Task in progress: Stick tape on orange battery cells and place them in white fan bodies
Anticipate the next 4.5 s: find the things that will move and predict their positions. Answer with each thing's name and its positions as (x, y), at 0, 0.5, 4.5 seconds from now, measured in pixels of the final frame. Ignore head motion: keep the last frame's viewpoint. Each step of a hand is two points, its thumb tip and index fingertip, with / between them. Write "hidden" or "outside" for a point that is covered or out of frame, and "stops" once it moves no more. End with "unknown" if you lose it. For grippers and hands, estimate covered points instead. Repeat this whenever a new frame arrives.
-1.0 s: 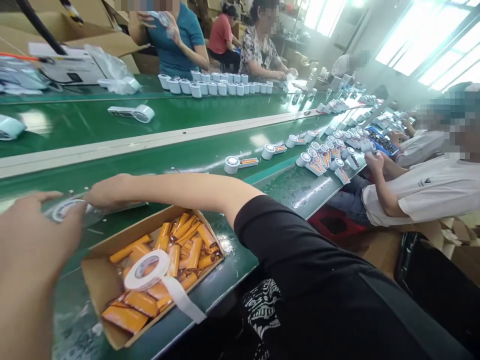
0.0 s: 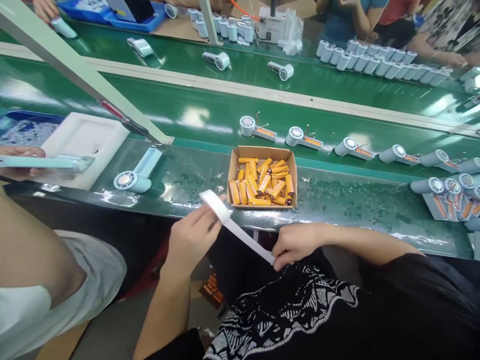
white tape roll: (215, 206) (241, 206) (248, 173)
left hand: (219, 214)/(230, 205) (233, 215)/(244, 210) unknown
right hand: (272, 274)/(284, 269) (263, 171)/(251, 158) (243, 134)/(246, 131)

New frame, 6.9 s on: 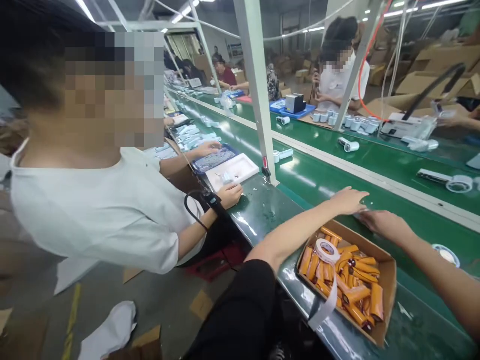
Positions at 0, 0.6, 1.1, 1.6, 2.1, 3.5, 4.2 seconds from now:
white tape roll: (328, 250) (332, 257) (294, 268) (297, 294) (307, 294) (315, 310) (314, 306)
white fan body: (361, 211) (389, 244) stops
orange battery cell: hidden hidden hidden hidden hidden (376, 321) (343, 321)
left hand: (366, 209)/(366, 206) (341, 278)/(336, 267) (288, 281)/(292, 284) (292, 305)/(297, 306) (302, 312)/(304, 310) (305, 316)/(317, 314) (307, 317)/(312, 317)

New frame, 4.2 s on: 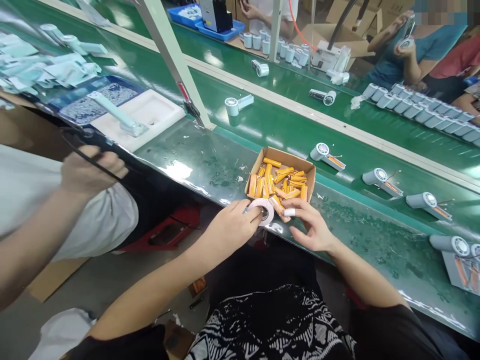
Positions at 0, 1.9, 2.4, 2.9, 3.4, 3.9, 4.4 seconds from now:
white tape roll: (261, 211) (284, 190) stops
white fan body: (238, 104) (285, 133) (289, 135) (292, 139) (295, 140) (296, 138) (332, 147)
orange battery cell: (279, 208) hidden (318, 124) (302, 134) hidden hidden hidden
left hand: (255, 219)/(260, 218) (277, 130)/(276, 125) (289, 137)/(288, 136) (287, 133)/(289, 135) (294, 133)/(294, 135) (287, 176)/(292, 170) (232, 172)/(234, 172)

